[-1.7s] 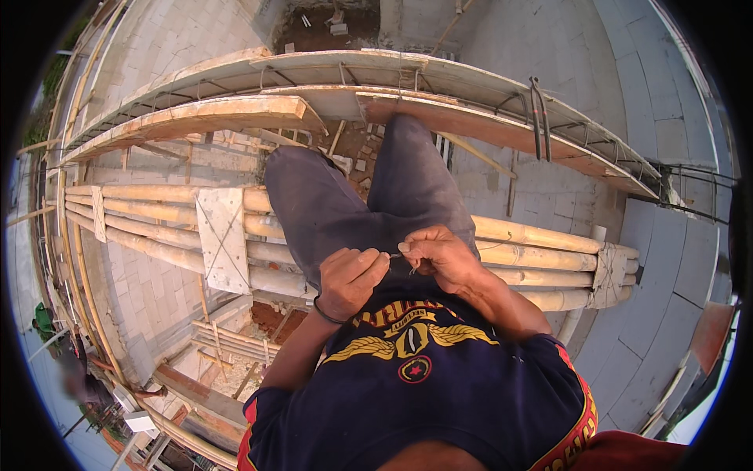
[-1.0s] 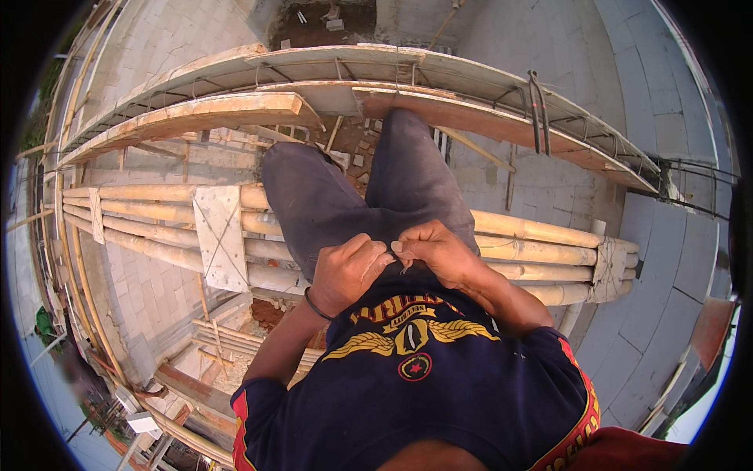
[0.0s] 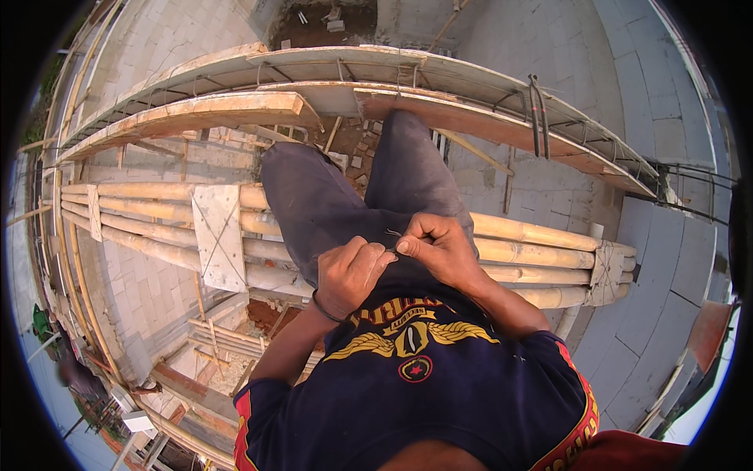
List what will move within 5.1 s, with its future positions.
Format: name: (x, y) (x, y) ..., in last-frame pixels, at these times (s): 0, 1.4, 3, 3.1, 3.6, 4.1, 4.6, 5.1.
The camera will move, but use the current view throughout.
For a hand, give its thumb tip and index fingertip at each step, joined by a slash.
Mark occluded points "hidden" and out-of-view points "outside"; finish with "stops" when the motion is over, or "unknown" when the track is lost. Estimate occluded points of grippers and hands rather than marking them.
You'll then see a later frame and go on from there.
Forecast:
thin metal tie wire: (392, 248) (390, 253) (361, 192) (360, 178) (292, 119) outside outside (329, 37)
left hand: (394, 255)/(380, 253) (389, 255)/(377, 255) (289, 230)/(271, 241) (285, 241)/(271, 255) (133, 158)/(125, 168) outside (226, 128)/(227, 131) (304, 142)/(304, 145)
right hand: (395, 246)/(407, 246) (393, 268)/(400, 248) (459, 175)/(455, 183) (477, 161)/(471, 172) (478, 160)/(475, 170) (518, 143)/(517, 118) (351, 6)/outside (330, 31)/(329, 28)

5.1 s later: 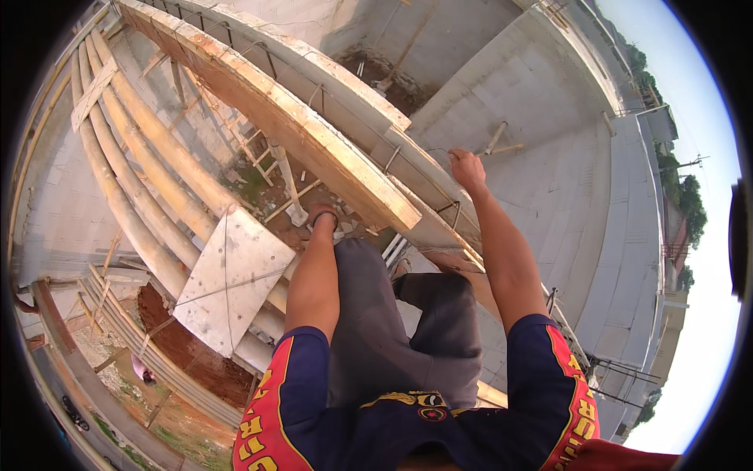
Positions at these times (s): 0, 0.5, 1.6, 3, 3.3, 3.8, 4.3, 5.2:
thin metal tie wire: (433, 150) (436, 155) (444, 155) (429, 161) (430, 162) (432, 161) (428, 130) (410, 146)
left hand: (329, 214)/(326, 215) (336, 218)/(323, 204) (354, 240)/(344, 244) (342, 223)/(336, 229) (360, 232)/(353, 236) (358, 215)/(365, 218) (328, 213)/(325, 221) (358, 234)/(351, 234)
right hand: (452, 156)/(449, 150) (449, 159)/(445, 156) (462, 158)/(463, 158) (452, 177)/(439, 181) (452, 176)/(433, 176) (452, 159)/(436, 164) (452, 119)/(442, 122) (425, 49)/(426, 59)

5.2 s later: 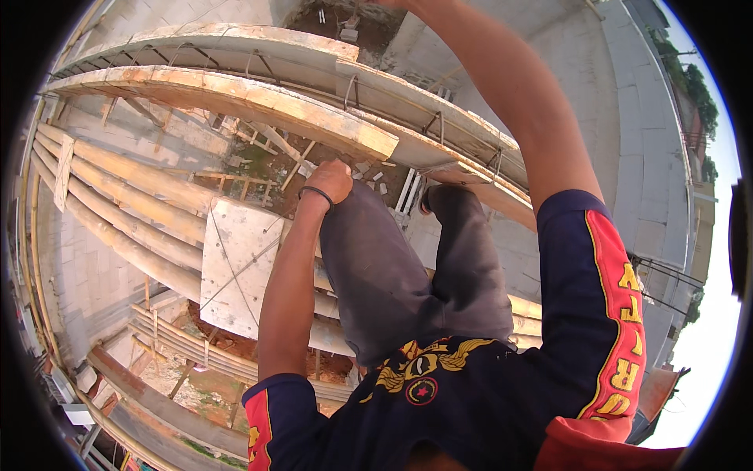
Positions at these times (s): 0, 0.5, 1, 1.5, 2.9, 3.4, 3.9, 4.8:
thin metal tie wire: (364, 72) (351, 89) (340, 32) (339, 35) (341, 50) (340, 39) (326, 45) (351, 95)
left hand: (346, 178)/(340, 179) (368, 167)/(366, 178) (364, 177)/(366, 185) (352, 161)/(356, 166) (330, 173)/(321, 172) (349, 194)/(348, 187) (357, 187)/(352, 182) (348, 138)/(348, 145)
right hand: outside outside outside outside (353, 34)/(340, 45) (351, 23)/(336, 35) (332, 29)/(329, 48) (347, 113)/(339, 112)

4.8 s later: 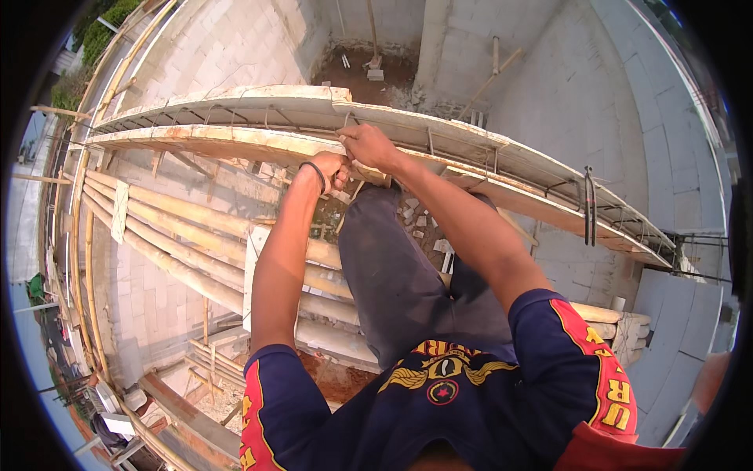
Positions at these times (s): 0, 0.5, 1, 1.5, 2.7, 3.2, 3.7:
thin metal tie wire: (346, 125) (346, 137) (346, 139) (346, 146) hidden hidden hidden
long-handled metal pincers: (591, 204) (591, 204) (591, 204) (591, 204) (582, 189) stops
left hand: (352, 161)/(353, 167) (343, 143)/(344, 153) (348, 147)/(345, 163) (350, 144)/(338, 147) (380, 198)/(373, 187) (235, 352)/(236, 355) (139, 224)/(133, 223)
right hand: (343, 139)/(339, 140) (355, 162)/(357, 161) (352, 163)/(356, 163) (351, 169)/(351, 175) (568, 194)/(582, 197) (567, 196)/(581, 197) (573, 200)/(587, 203)

